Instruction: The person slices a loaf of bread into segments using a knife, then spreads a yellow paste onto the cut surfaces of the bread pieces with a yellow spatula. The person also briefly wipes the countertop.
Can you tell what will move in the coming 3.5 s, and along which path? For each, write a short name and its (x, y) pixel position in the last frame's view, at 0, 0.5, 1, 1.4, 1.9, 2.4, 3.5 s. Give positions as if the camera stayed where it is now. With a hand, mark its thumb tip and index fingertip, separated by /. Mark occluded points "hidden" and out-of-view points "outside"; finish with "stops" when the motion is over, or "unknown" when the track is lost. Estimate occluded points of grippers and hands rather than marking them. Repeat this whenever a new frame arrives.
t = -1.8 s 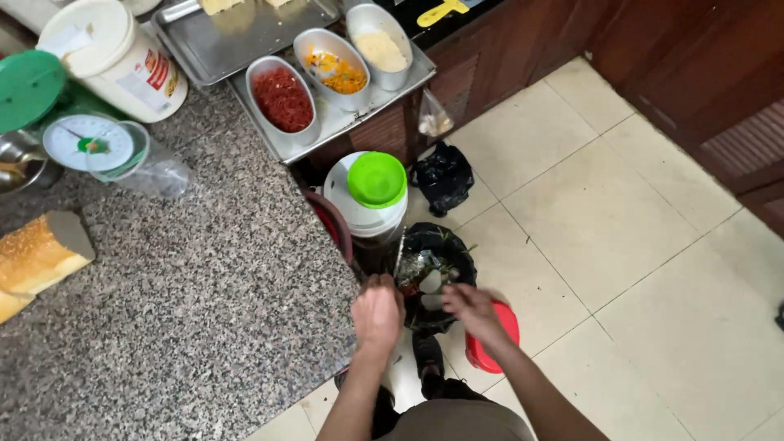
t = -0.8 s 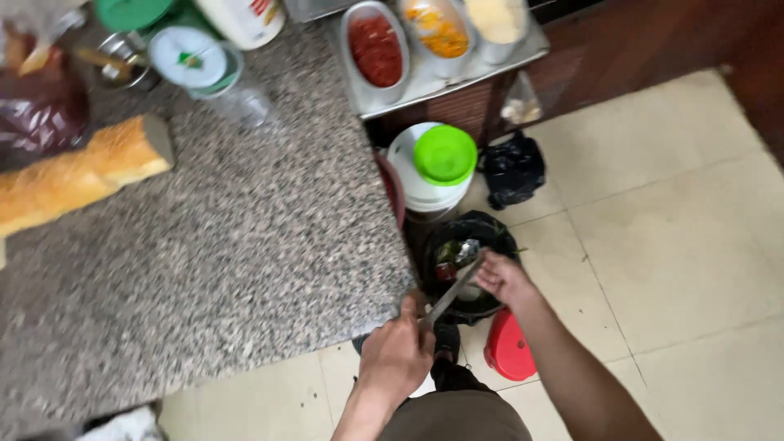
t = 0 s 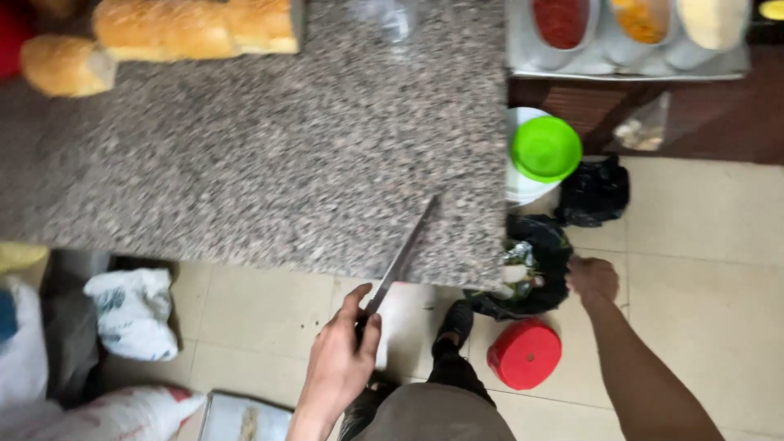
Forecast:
long bread knife: (398, 261) (195, 349) (83, 436) outside (25, 331) hidden hidden
left hand: (374, 318)/(371, 287) (177, 415)/(182, 385) outside outside/(1, 437) (32, 365)/(33, 366) (49, 248)/(58, 247) outside
right hand: (572, 260)/(565, 276) (556, 238)/(587, 241) (221, 203)/(220, 192) (50, 193)/(77, 212) outside (2, 188)/(2, 158) outside

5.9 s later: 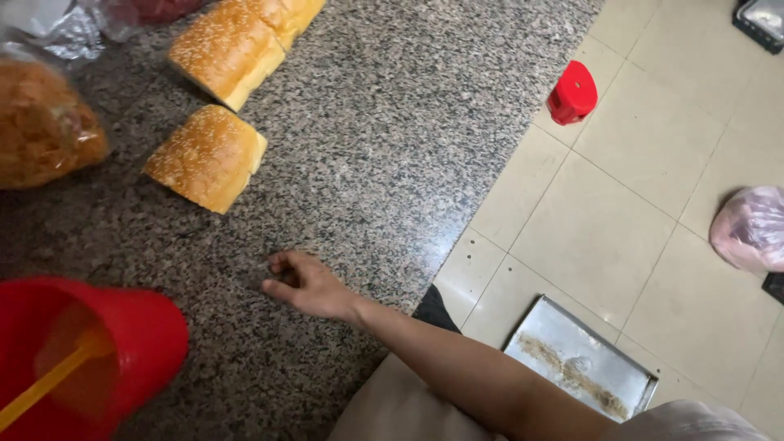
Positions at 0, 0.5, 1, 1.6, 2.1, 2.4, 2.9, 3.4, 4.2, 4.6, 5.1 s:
red plastic tub of paste: (83, 358) (83, 358) (83, 358) outside outside outside outside stops
yellow spatula: (51, 381) (51, 381) (51, 381) (51, 381) (51, 381) (51, 381) outside (114, 434) (139, 439) outside outside
sesame bread slice: (186, 176) (186, 176) (189, 179) (173, 200) (180, 239) (195, 258) (237, 268) (246, 284) (286, 265) (290, 261) (274, 267)
right hand: (263, 284)/(271, 265) (259, 285)/(269, 265) (194, 210)/(199, 176) (133, 247)/(147, 169) (121, 249)/(134, 216) (96, 234)/(131, 264) (170, 243)/(177, 270) (161, 260)/(172, 290) (250, 239)/(228, 272) (252, 238)/(233, 277) (228, 242)/(220, 268)

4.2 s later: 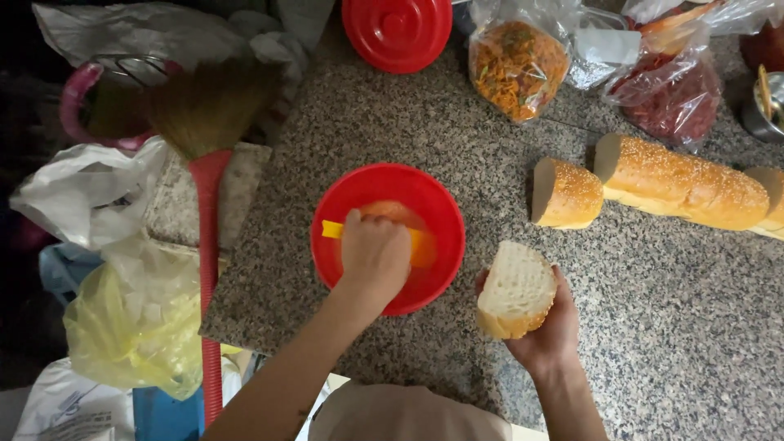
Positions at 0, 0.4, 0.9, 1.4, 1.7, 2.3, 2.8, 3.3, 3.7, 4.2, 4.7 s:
yellow spatula: (380, 239) (380, 238) (381, 238) (410, 209) (449, 234) (411, 223) (401, 230) (428, 248) (408, 216) (356, 233) (364, 231)
sesame bread slice: (516, 290) (519, 292) (516, 283) (502, 267) (497, 280) (513, 288) (530, 286) (523, 287) (518, 287) (547, 282) (541, 294)
left hand: (399, 248)/(391, 257) (400, 246)/(391, 259) (395, 240)/(389, 247) (428, 217)/(418, 208) (461, 245)/(462, 231) (438, 231)/(428, 232) (430, 230)/(410, 240) (443, 241)/(428, 245) (438, 216)/(413, 219) (388, 229)/(367, 235) (400, 242)/(396, 263)
right hand: (558, 266)/(507, 252) (555, 266)/(503, 257) (561, 255)/(512, 246) (555, 232)/(495, 222) (547, 238)/(496, 232) (568, 245)/(517, 238) (577, 242)/(517, 234) (573, 241)/(517, 234) (584, 245)/(526, 232) (597, 248)/(543, 233) (585, 270)/(538, 253)

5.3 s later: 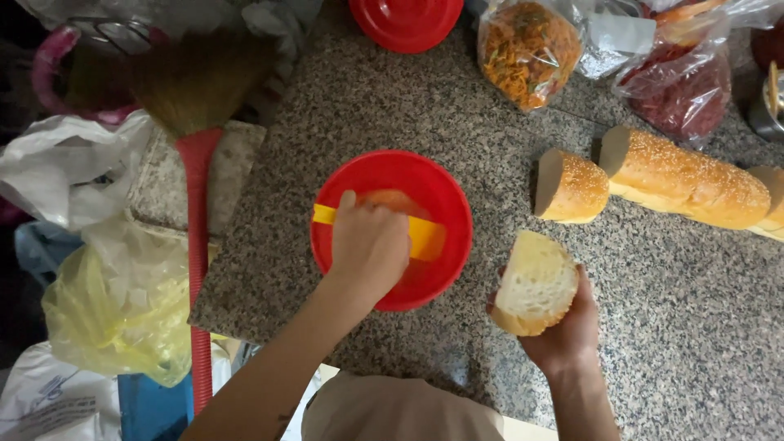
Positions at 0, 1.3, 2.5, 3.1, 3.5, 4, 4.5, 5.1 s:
yellow spatula: (382, 229) (423, 248) (531, 229) (501, 187) (451, 262) (412, 263) (341, 230) (370, 214)
sesame bread slice: (535, 283) (548, 260) (524, 323) (512, 316) (556, 294) (556, 260) (505, 287) (512, 278)
left hand: (402, 235)/(391, 250) (454, 267)/(451, 251) (587, 268)/(549, 254) (564, 218)/(517, 217) (495, 272)/(462, 274) (452, 266)/(423, 278) (379, 229)/(346, 246) (402, 226)/(395, 254)
right hand: (579, 264)/(527, 248) (586, 233)/(519, 227) (534, 252)/(499, 270) (549, 270)/(505, 280) (603, 253)/(547, 247) (588, 266)/(594, 247) (472, 310)/(539, 264) (551, 263)/(515, 238)

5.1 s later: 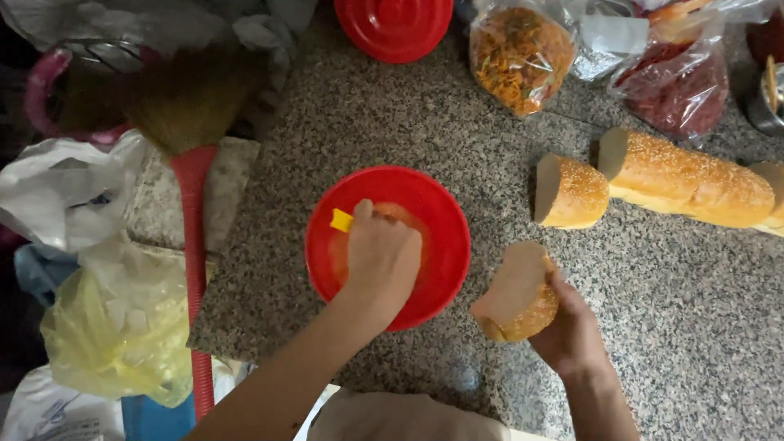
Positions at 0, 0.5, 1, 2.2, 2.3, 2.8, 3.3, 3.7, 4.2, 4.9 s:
yellow spatula: (368, 230) (377, 243) (381, 244) (413, 238) (451, 257) (366, 244) (368, 234) (381, 248) (380, 248) (412, 287)
sesame bread slice: (516, 293) (513, 302) (516, 296) (534, 306) (527, 319) (552, 306) (536, 302) (529, 299) (528, 291) (537, 281)
left hand: (401, 241)/(395, 271) (404, 243)/(387, 265) (404, 241)/(392, 251) (457, 237)/(426, 261) (482, 240)/(440, 265) (405, 236)/(378, 253) (405, 246)/(399, 271) (403, 249)/(394, 272) (404, 247)/(393, 253) (446, 302)/(435, 289)
right hand: (555, 278)/(517, 249) (556, 269)/(502, 262) (556, 258)/(505, 253) (575, 267)/(523, 252) (571, 271)/(516, 259) (600, 270)/(536, 246) (583, 276)/(531, 259) (574, 274)/(521, 256) (576, 262)/(519, 247) (574, 252)/(525, 245)

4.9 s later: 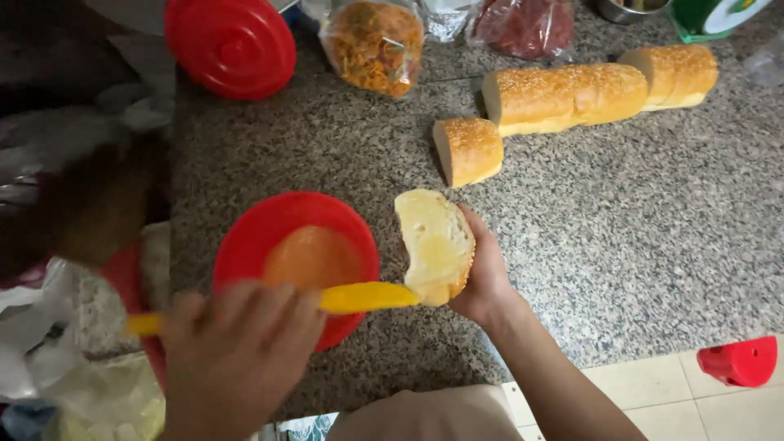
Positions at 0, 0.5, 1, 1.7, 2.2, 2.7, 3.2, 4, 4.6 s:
yellow spatula: (282, 307) (357, 277) (288, 318) (362, 345) (376, 357) (362, 341) (285, 318) (256, 289) (282, 269)
sesame bread slice: (436, 246) (428, 295) (452, 267) (531, 246) (514, 225) (522, 216) stops
sesame bread slice: (456, 152) (456, 152) (456, 152) (456, 152) (456, 152) (456, 152) (459, 147) (421, 169) (442, 251)
left hand: (322, 307)/(307, 300) (391, 264)/(361, 287) (335, 302)/(317, 324) (391, 323)/(367, 358) (394, 338)/(379, 353) (381, 324)/(366, 341) (302, 302)/(290, 308) (283, 270)/(275, 278) (317, 268)/(324, 285)
right hand: (464, 206)/(424, 216) (442, 224)/(408, 243) (466, 216)/(432, 236) (561, 204)/(527, 219) (524, 190)/(519, 190) (538, 179)/(544, 168) (453, 167)/(476, 147) (390, 160)/(441, 130) (447, 202)/(418, 220)

